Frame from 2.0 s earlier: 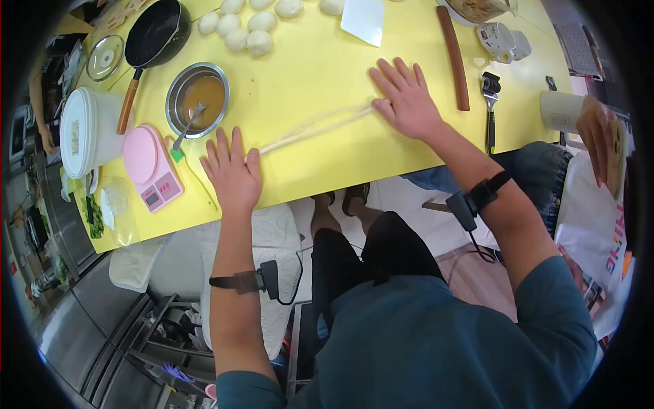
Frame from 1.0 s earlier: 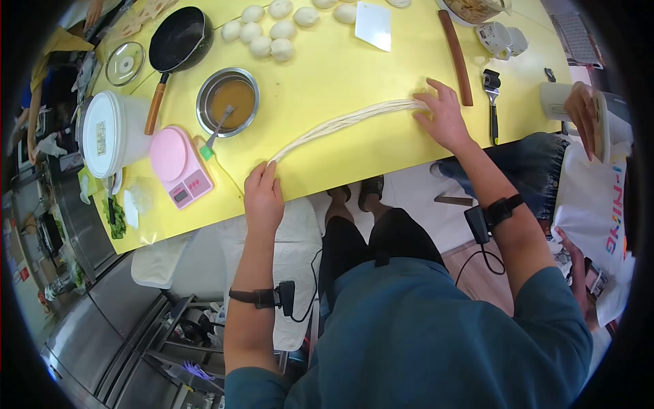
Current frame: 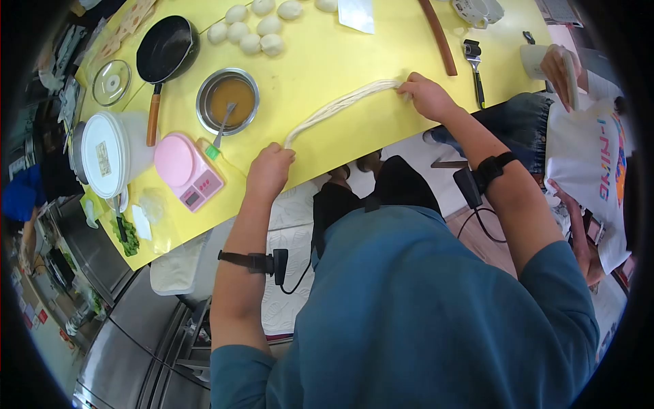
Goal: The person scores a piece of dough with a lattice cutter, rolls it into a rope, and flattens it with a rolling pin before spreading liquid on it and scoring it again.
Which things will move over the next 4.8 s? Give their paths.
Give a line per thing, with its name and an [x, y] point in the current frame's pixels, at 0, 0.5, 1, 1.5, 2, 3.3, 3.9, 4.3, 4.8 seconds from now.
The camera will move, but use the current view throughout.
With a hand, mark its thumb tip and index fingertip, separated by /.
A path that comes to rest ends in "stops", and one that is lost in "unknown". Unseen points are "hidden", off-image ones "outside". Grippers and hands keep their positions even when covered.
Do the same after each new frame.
left hand: [287, 160]/[289, 153] [286, 144]/[283, 141] [294, 147]/[288, 145] [298, 140]/[291, 135] [307, 137]/[296, 138] [311, 141]/[301, 141] [313, 139]/[304, 135] [315, 135]/[305, 135] [322, 140]/[314, 128]
right hand: [415, 98]/[401, 92] [404, 97]/[400, 91] [403, 94]/[397, 88] [396, 93]/[396, 88] [393, 86]/[395, 84] [387, 92]/[387, 89] [380, 96]/[373, 88] [375, 98]/[375, 90] [376, 102]/[369, 95]

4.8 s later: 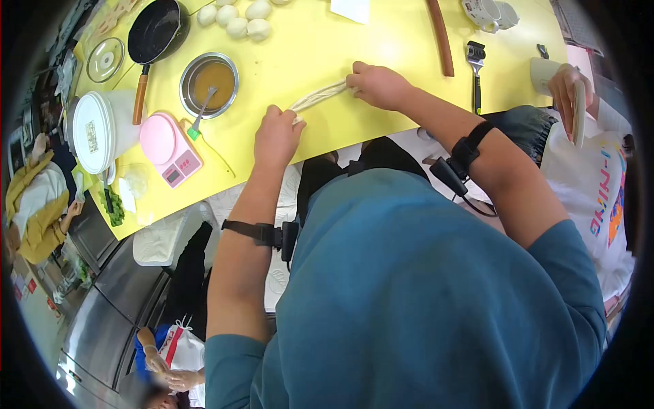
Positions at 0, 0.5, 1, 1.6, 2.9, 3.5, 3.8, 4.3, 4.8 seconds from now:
scored dough rope / coil: [320, 95] [321, 95] [322, 94] [325, 93] [330, 96] stops
left hand: [299, 129]/[292, 116] [306, 116]/[296, 107] [309, 121]/[306, 105] [320, 109]/[308, 102] [327, 107]/[317, 98] [330, 106]/[320, 92] [322, 93]/[307, 91] [325, 108]/[322, 88] [337, 95]/[322, 93]
right hand: [360, 95]/[353, 87] [354, 96]/[348, 86] [355, 101]/[344, 92] [347, 103]/[342, 93] [344, 104]/[337, 95] [338, 99]/[340, 93] [340, 96]/[349, 84] [337, 103]/[344, 85] [349, 104]/[344, 87]

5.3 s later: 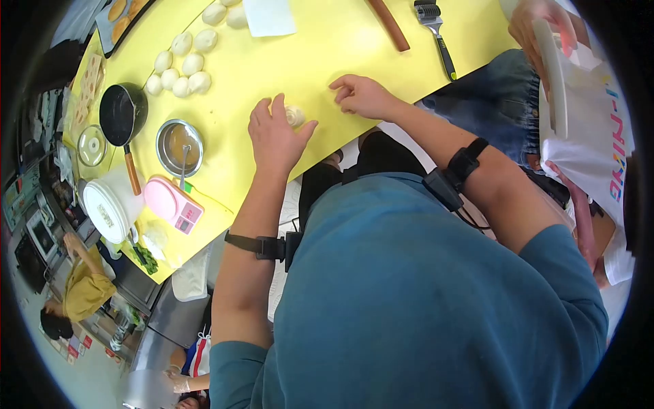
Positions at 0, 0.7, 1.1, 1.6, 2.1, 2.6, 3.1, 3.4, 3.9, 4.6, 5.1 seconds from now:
scored dough rope / coil: [293, 117] hidden hidden hidden hidden [301, 119] outside outside stops
smooth white dough piece: [237, 17] [237, 17] [237, 17] [237, 17] [237, 17] [237, 17] [237, 17] [241, 41] [251, 87] hidden hidden
left hand: [309, 122]/[281, 98] [321, 111]/[288, 87] [327, 101]/[299, 76] [314, 103]/[288, 77] [321, 112]/[299, 84] [297, 118]/[287, 103] outside [234, 22]/[237, 5] [262, 92]/[247, 81] [310, 125]/[290, 100] [322, 118]/[298, 94]
right hand: [344, 104]/[330, 90] [357, 93]/[346, 83] [358, 90]/[348, 82] [356, 91]/[349, 82] [355, 92]/[347, 82] [353, 90]/[349, 82] [354, 89]/[348, 82] [354, 89]/[348, 84] [306, 56]/[297, 40] [347, 73]/[335, 56] [348, 75]/[337, 57]

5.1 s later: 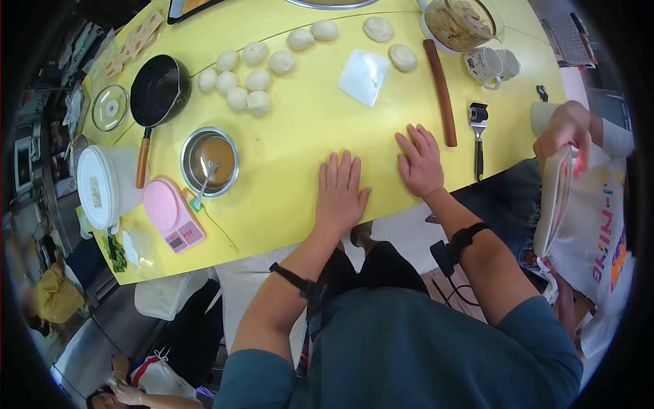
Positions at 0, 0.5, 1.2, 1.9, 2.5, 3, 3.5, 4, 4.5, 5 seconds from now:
smooth white dough piece: hidden hidden [330, 174] [357, 170] [336, 184] [357, 171] [331, 179] [357, 174] [328, 178] [350, 179]
left hand: [367, 189]/[355, 158] [376, 190]/[364, 162] [373, 155]/[367, 129] [359, 182]/[343, 155] [392, 169]/[372, 135] [367, 181]/[337, 153] [388, 184]/[367, 152] [365, 185]/[340, 157] [384, 190]/[365, 156] [361, 191]/[337, 160]

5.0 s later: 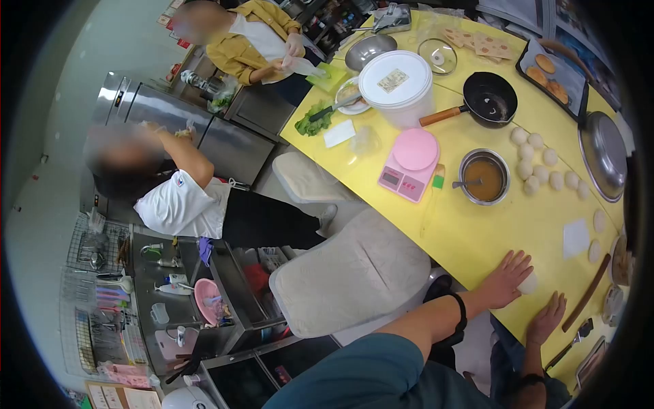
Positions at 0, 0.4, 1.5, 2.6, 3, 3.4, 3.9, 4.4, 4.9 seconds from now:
wooden rolling pin: [589, 292] [589, 292] [593, 291] [530, 269] [533, 264] [526, 276] [518, 275] [531, 295] [533, 295]
left hand: [520, 295]/[531, 265] [515, 294]/[526, 264] [522, 281]/[530, 257] [524, 252]/[529, 226] [528, 249]/[533, 222] [507, 269]/[521, 251] [521, 266]/[542, 256] [547, 290]/[566, 283] [551, 292]/[568, 284]
right hand: [552, 305]/[559, 291] [550, 305]/[559, 291] [575, 308]/[587, 308] [546, 267]/[559, 255] [552, 259]/[563, 245] [532, 300]/[546, 282] [491, 303]/[503, 287] [505, 317]/[527, 305] [505, 318]/[523, 303]

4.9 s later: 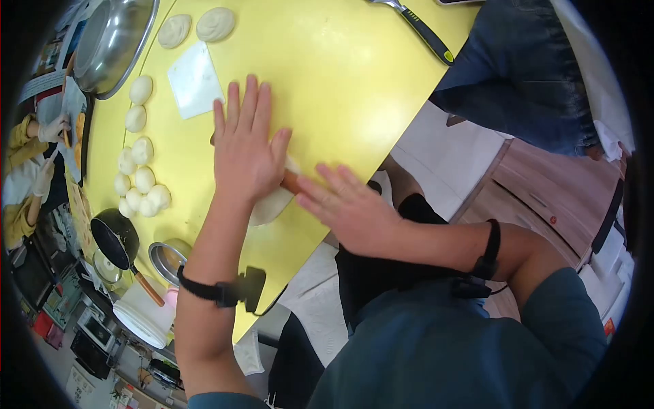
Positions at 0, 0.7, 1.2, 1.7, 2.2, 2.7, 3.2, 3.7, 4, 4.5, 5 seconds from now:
smooth white dough piece: [274, 198] [281, 192] [269, 180] [269, 180] [270, 194] [247, 170] [245, 184] [234, 213] [249, 194] [260, 190] [258, 196]
wooden rolling pin: [286, 179] [293, 175] [300, 144] [285, 239] [282, 225] [285, 239] [273, 257] [280, 234] [278, 202] [236, 179] [243, 188]
left hand: [281, 129]/[262, 86] [285, 112]/[263, 70] [268, 120]/[260, 85] [307, 260]/[281, 257] [339, 235]/[303, 240] [333, 246]/[299, 245] [318, 265]/[288, 260] [282, 274]/[261, 254] [277, 233]/[253, 218] [204, 190]/[173, 187] [218, 200]/[185, 194]
right hand: [331, 221]/[305, 191] [339, 208]/[325, 172] [349, 171]/[325, 129] [292, 200]/[265, 217] [243, 222]/[217, 226] [260, 242]/[236, 241] [242, 276]/[226, 272] [310, 204]/[268, 210] [308, 178]/[274, 169] [209, 136]/[183, 116] [232, 150]/[204, 128]

